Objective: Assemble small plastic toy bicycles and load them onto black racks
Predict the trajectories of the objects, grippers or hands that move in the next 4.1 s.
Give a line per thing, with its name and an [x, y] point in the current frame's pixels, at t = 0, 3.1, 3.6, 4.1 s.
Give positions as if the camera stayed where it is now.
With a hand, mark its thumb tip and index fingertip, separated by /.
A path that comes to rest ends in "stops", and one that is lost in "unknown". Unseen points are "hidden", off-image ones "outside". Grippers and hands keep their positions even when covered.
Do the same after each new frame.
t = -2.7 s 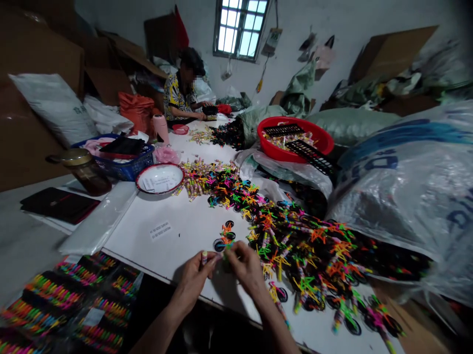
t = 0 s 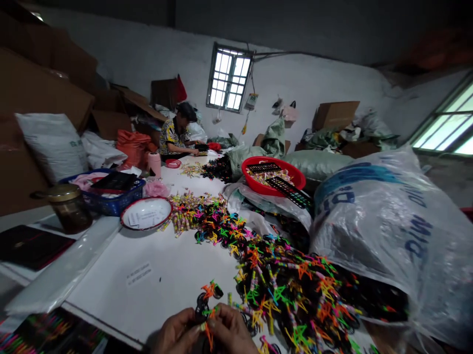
black plastic rack: [290, 191] [290, 191] [290, 191] [180, 269]
black plastic rack: [263, 167] [267, 171] [214, 205] [186, 227]
right hand: [208, 319]/[213, 330] [254, 172]/[255, 171] [223, 205]/[217, 205] [183, 324]/[190, 290]

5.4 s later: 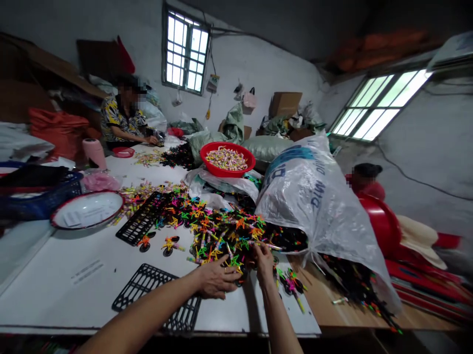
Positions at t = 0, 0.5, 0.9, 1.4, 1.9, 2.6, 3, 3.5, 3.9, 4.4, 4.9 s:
black plastic rack: [157, 298] [157, 298] [157, 298] [167, 301] [146, 324] [173, 298] [171, 309] [172, 308] [153, 302] [146, 300] [150, 292]
green and blue toy bicycle: hidden [196, 284] [197, 285] [131, 278] [146, 268] [156, 270] [145, 271] [137, 272] [122, 273] [122, 270] [127, 262]
yellow and orange toy bicycle: [171, 245] [171, 245] [171, 245] [171, 245] [171, 245] [171, 245] [171, 245] [171, 245] [164, 239] [148, 257] [150, 255]
left hand: [224, 298]/[234, 290] [228, 337]/[237, 321] unknown

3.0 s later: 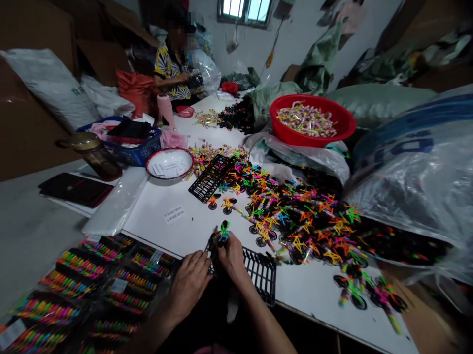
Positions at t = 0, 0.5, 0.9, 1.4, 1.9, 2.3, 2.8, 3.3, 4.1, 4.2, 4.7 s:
black plastic rack: [242, 267] [243, 267] [227, 256] [222, 253] [225, 248] [229, 253] [231, 251] [225, 251] [242, 260] [242, 260] [238, 264]
green and blue toy bicycle: [224, 232] [217, 230] [204, 227] [204, 224] [205, 218] [207, 218] [208, 219] [207, 220] [208, 228] [208, 227] [208, 231]
yellow and orange toy bicycle: [229, 206] [229, 206] [228, 202] [216, 215] [219, 214] [229, 232] [200, 242] [199, 247] [204, 265] [204, 265] [204, 276]
green and yellow toy bicycle: hidden [272, 276] [272, 276] [272, 276] [272, 276] [272, 276] [272, 276] [277, 268] [234, 245] [235, 242] [259, 256]
left hand: [209, 268]/[212, 258] [209, 271]/[212, 259] [202, 265]/[205, 257] [203, 263]/[203, 254] [207, 258]/[205, 248] [199, 261]/[204, 243] [196, 256]/[202, 250] [192, 247]/[199, 228] [211, 239]/[218, 233] [213, 242]/[220, 232] [216, 248]/[219, 245]
right hand: [220, 241]/[215, 237] [216, 239]/[213, 238] [235, 211]/[232, 208] [221, 222]/[223, 222] [223, 219]/[225, 219] [214, 235]/[216, 233] [202, 252]/[199, 250] [264, 270]/[267, 271] [220, 248]/[213, 241] [220, 247]/[214, 240] [250, 221]/[246, 216]

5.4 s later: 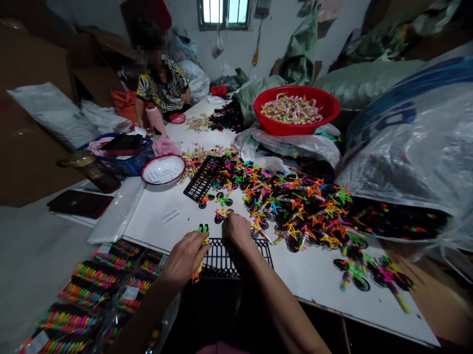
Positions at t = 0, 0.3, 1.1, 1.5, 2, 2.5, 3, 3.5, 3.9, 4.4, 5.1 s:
black plastic rack: [234, 258] [234, 256] [237, 253] [235, 251] [236, 255] [237, 254] [233, 259] [223, 235] [221, 232] [225, 244] [228, 250]
green and blue toy bicycle: [200, 229] [202, 224] [205, 223] [205, 221] [205, 224] [208, 220] [201, 228] [194, 220] [189, 214] [191, 225] hidden
yellow and orange toy bicycle: [197, 272] [198, 264] [200, 245] [201, 244] hidden hidden hidden hidden hidden [191, 245] hidden
green and yellow toy bicycle: [206, 231] [206, 225] [208, 224] [208, 221] [211, 226] [214, 220] [207, 230] [198, 221] [191, 214] [196, 225] hidden
pink and yellow toy bicycle: [222, 214] [223, 255] [206, 248] [206, 248] [203, 258] [204, 260] [202, 269] [193, 245] [194, 245] [196, 245] hidden
lime green toy bicycle: [224, 201] [224, 201] [224, 201] [225, 198] [227, 225] [218, 224] [212, 231] [197, 213] [198, 214] [202, 225] hidden
pink and yellow toy bicycle: hidden hidden hidden hidden [259, 225] [259, 225] [242, 226] [235, 238] [208, 238] [202, 248] [202, 259]
left hand: [206, 242]/[212, 236] [208, 234]/[213, 234] [203, 261]/[210, 259] [205, 259]/[205, 264] [205, 253]/[209, 249] [217, 234]/[221, 234] [212, 243]/[216, 242] [197, 222]/[201, 216] [198, 246]/[207, 243] [203, 258]/[209, 258] [208, 230]/[211, 232]
right hand: [227, 220]/[229, 221] [220, 248]/[216, 248] [219, 243]/[214, 243] [234, 198]/[231, 198] [219, 233]/[219, 231] [219, 239]/[214, 235] [245, 230]/[246, 231] [218, 241]/[223, 245] [206, 245]/[203, 246] [213, 250]/[208, 251] [224, 229]/[224, 225]

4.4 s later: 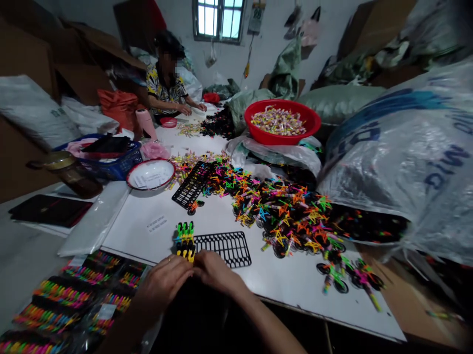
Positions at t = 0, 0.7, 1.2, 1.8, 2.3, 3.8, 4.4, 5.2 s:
pink and yellow toy bicycle: [190, 257] [190, 268] [191, 262] [188, 267] [189, 266] [188, 257] hidden hidden
orange and yellow toy bicycle: hidden [211, 228] [211, 231] [195, 236] [199, 230] [195, 232] [195, 230] hidden
orange toy bicycle: hidden hidden hidden hidden [239, 197] [194, 258] [192, 260] [192, 257]
green toy bicycle: hidden hidden hidden hidden hidden [238, 207] [215, 214] [197, 226]
left hand: [190, 267]/[196, 266] [196, 237]/[200, 239] [195, 238]/[202, 234] [201, 241]/[203, 235] [195, 242]/[204, 236] [190, 273]/[198, 267] [193, 250]/[195, 243] [202, 236]/[205, 234]
right hand: [201, 258]/[196, 259] [213, 235]/[213, 232] [203, 237]/[202, 238] [200, 243]/[196, 240] [247, 190]/[243, 190] [221, 244]/[214, 244] [222, 222]/[222, 221] [205, 242]/[198, 239]

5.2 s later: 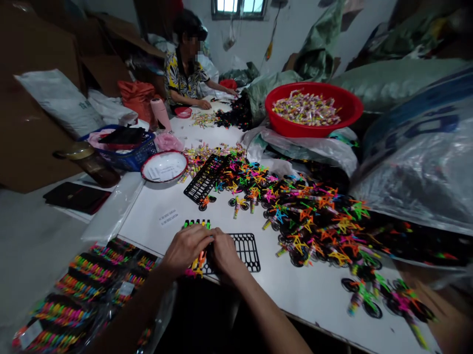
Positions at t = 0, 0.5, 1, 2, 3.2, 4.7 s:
orange toy bicycle: [201, 261] [201, 264] [201, 247] [202, 253] hidden hidden
yellow and green toy bicycle: [239, 205] [231, 208] [214, 255] [210, 257] [206, 265] [205, 272]
orange and green toy bicycle: hidden hidden hidden [245, 204] [222, 232] [214, 225]
left hand: [212, 239]/[215, 237] [212, 238]/[213, 238] [209, 260]/[213, 252] [201, 271]/[211, 267] [217, 238]/[222, 231] [216, 236]/[218, 238]
right hand: [215, 243]/[208, 239] [234, 212]/[234, 214] [215, 262]/[210, 259] [245, 210]/[247, 215] [221, 242]/[215, 235] [228, 251]/[226, 250]

